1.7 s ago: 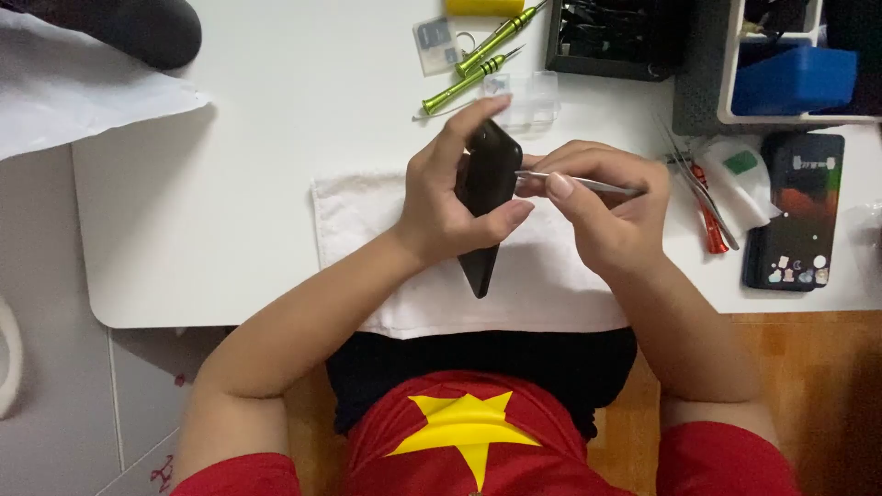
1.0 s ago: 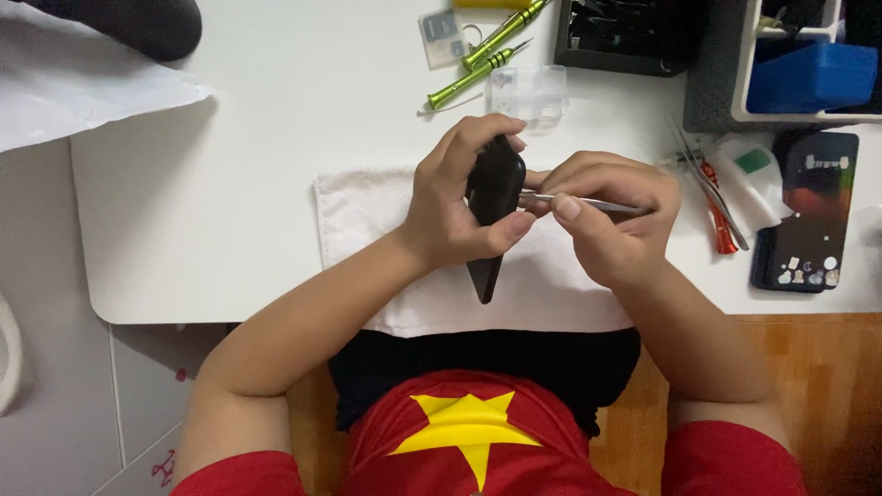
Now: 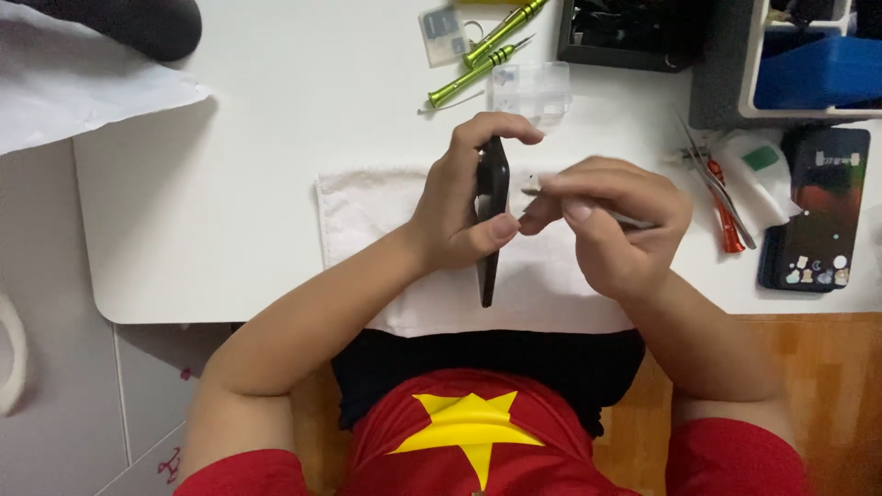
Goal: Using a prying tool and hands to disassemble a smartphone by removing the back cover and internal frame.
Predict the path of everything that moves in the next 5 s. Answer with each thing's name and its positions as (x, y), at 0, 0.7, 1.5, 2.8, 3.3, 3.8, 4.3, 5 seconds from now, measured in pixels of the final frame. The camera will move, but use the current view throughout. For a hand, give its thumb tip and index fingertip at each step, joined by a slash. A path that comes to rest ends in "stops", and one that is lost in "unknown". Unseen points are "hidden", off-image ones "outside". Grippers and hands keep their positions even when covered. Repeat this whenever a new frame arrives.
black smartphone: (491, 215) (509, 222) (491, 227) (484, 220) (486, 224) (486, 222) (484, 217) (486, 190)
thin metal prying tool: (590, 208) (649, 159) (648, 145) (598, 137) (590, 142) (595, 136) (613, 111) (633, 113)
left hand: (516, 223)/(508, 134) (549, 189)/(579, 137) (538, 191)/(568, 180) (535, 161)/(553, 193) (540, 211)/(560, 178) (546, 203)/(562, 175) (533, 205)/(562, 183) (522, 165)/(537, 119)
right hand: (566, 198)/(540, 189) (637, 151)/(596, 156) (614, 154)/(589, 174) (569, 140)/(557, 167) (553, 143)/(560, 177) (568, 132)/(558, 166) (593, 110)/(580, 141) (623, 107)/(583, 112)

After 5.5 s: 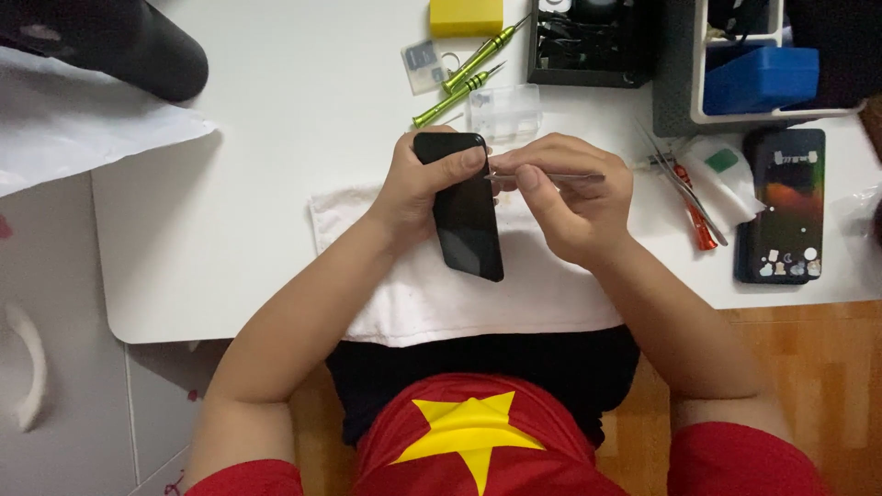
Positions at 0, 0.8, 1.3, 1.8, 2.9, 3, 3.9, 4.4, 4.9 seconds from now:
black smartphone: (462, 207) (459, 193) (460, 191) (461, 192) (478, 172) (489, 178) (531, 224) (531, 230) (525, 246)
thin metal prying tool: (547, 176) (539, 175) (547, 212) (556, 246) hidden hidden hidden (559, 291) (563, 307)
left hand: (488, 154)/(480, 160) (483, 128)/(458, 149) (481, 125)/(456, 145) (485, 126)/(460, 144) (403, 107)/(424, 65) (424, 117)/(455, 76) (529, 271)/(546, 149) (532, 276)/(553, 170) (550, 285)/(562, 205)
right hand: (520, 165)/(497, 166) (513, 168)/(497, 176) (519, 198)/(502, 204) (531, 229)/(512, 238) (491, 245)/(540, 173) (491, 247)/(540, 188) (540, 252)/(543, 220) (540, 255)/(544, 222) (550, 263)/(557, 228)

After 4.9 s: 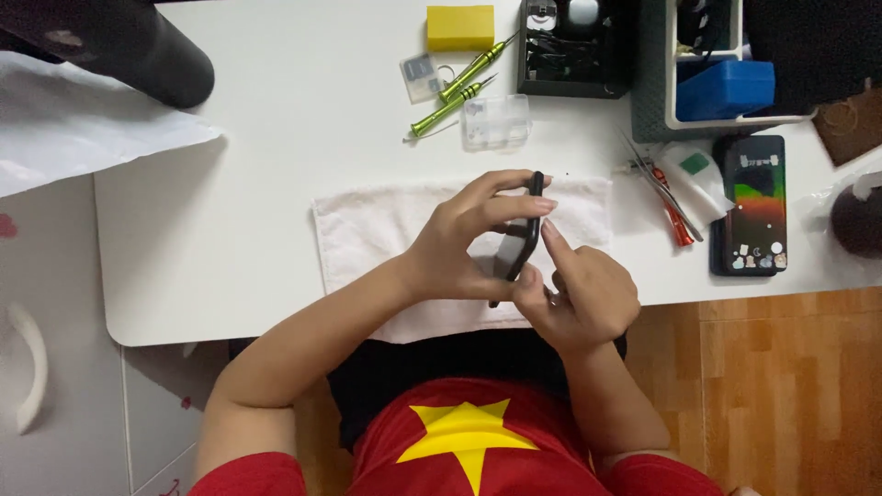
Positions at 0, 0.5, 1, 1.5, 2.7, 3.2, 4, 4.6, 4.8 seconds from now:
thin metal prying tool: (554, 295) (551, 299) (548, 303) (562, 318) (570, 324) (563, 314) (568, 310) (545, 315) (540, 323)
left hand: (541, 275)/(551, 200) (543, 269)/(547, 198) (519, 264)/(532, 216) (524, 283)/(538, 233) (526, 282)/(538, 242) (525, 269)/(538, 230) (530, 287)/(536, 213) (528, 277)/(533, 217) (525, 277)/(533, 218)
right hand: (541, 256)/(547, 223) (537, 249)/(539, 210) (556, 246)/(524, 215) (532, 268)/(522, 245) (534, 278)/(521, 254) (542, 264)/(528, 238) (531, 270)/(519, 238) (531, 276)/(519, 231) (531, 278)/(512, 240)

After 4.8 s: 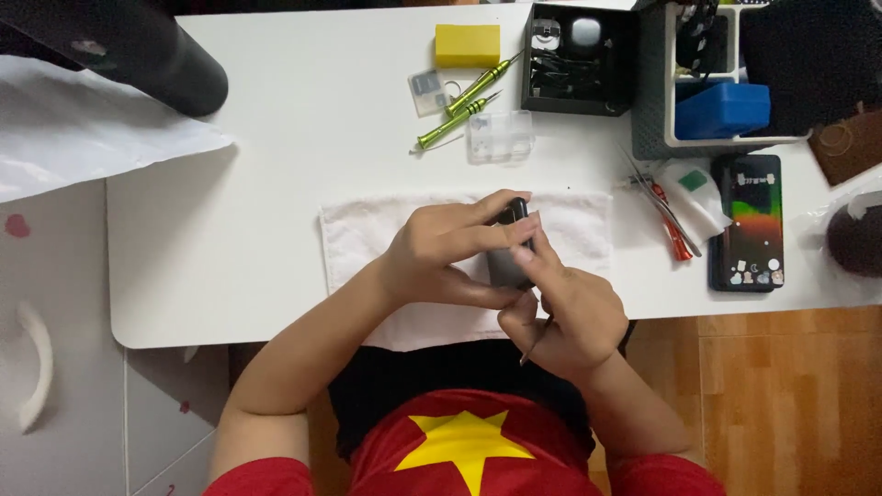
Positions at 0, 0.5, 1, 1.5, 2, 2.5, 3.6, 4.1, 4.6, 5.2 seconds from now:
black smartphone: (511, 248) (511, 250) (513, 254) (514, 257) (506, 240) (493, 213) (494, 214) (491, 213) (491, 212) (485, 217)
thin metal prying tool: (542, 332) (543, 340) (541, 343) (539, 346) (559, 305) (577, 265) (554, 249) (553, 238) (553, 218) (544, 221)
left hand: (528, 286)/(537, 228) (524, 282)/(536, 230) (522, 289)/(537, 240) (523, 292)/(537, 246) (519, 283)/(520, 222) (507, 223)/(491, 145) (499, 230)/(492, 140) (494, 224)/(486, 142) (495, 221)/(481, 141) (519, 249)/(503, 130)
right hand: (534, 287)/(516, 250) (529, 287)/(510, 258) (529, 289)/(510, 270) (523, 291)/(508, 277) (577, 305)/(591, 245) (566, 269)/(532, 261) (551, 241)/(524, 239) (551, 229)/(530, 228) (553, 208)/(528, 214) (525, 218)/(556, 208)

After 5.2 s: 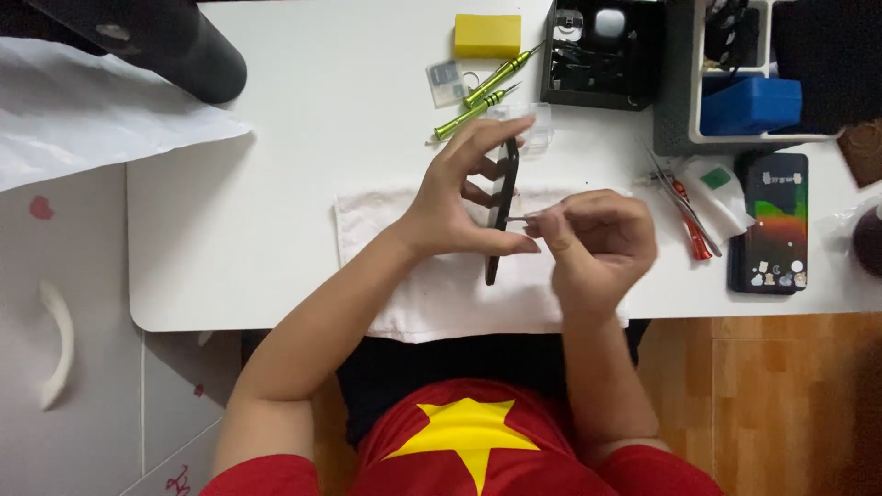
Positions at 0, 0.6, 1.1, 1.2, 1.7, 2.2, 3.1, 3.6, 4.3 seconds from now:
black smartphone: (503, 211) (484, 244) (487, 239) (487, 236) (490, 244) (497, 252) (499, 254) (502, 239) (502, 234)
thin metal prying tool: (562, 216) (573, 223) (581, 228) (578, 232) (561, 234) (567, 234) (576, 230) (591, 215) (575, 239)
left hand: (537, 244)/(524, 122) (529, 283)/(545, 188) (525, 265)/(547, 192) (524, 263)/(543, 191) (523, 262)/(539, 194) (521, 260)/(570, 190) (522, 265)/(564, 194) (518, 246)/(560, 161) (508, 160)/(527, 153)
right hand: (543, 213)/(575, 203) (529, 230)/(520, 221) (565, 215)/(556, 201) (556, 222)/(548, 207) (541, 220)/(535, 216) (550, 223)/(548, 233) (560, 214)/(552, 225) (592, 199)/(572, 205) (562, 223)/(550, 210)

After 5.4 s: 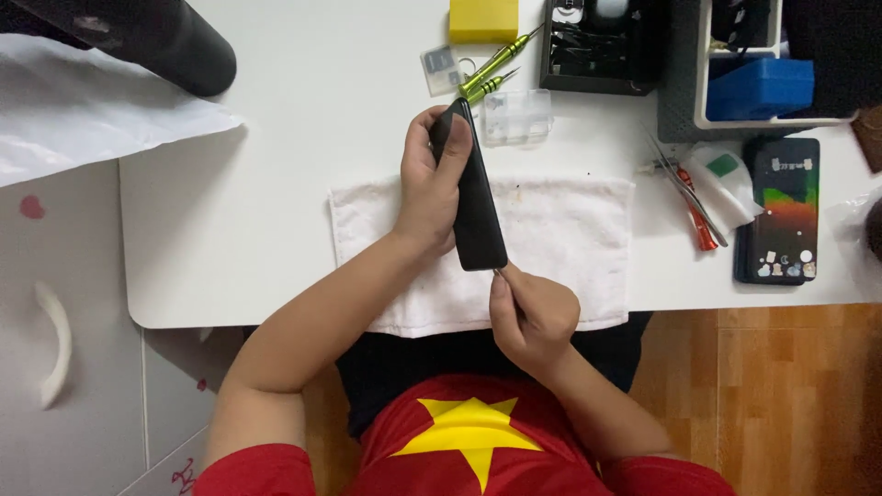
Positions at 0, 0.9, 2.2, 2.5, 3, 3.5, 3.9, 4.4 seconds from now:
black smartphone: (470, 187) (466, 171) (466, 172) (481, 170) (476, 175) (493, 194) (509, 185) (503, 187)
thin metal prying tool: (513, 296) (524, 269) (527, 256) (552, 237) (599, 218) (587, 199) stops
left hand: (460, 122)/(456, 116) (468, 121)/(416, 99) (477, 124)/(428, 87) (444, 123)/(513, 117) (463, 142)/(522, 149) (526, 192)/(496, 103) (521, 165)/(548, 143) (490, 132)/(518, 163)
right hand: (503, 277)/(493, 248) (520, 257)/(505, 240) (515, 238)/(495, 241) (545, 228)/(519, 245) (594, 203)/(582, 197) (589, 207)/(583, 174) stops

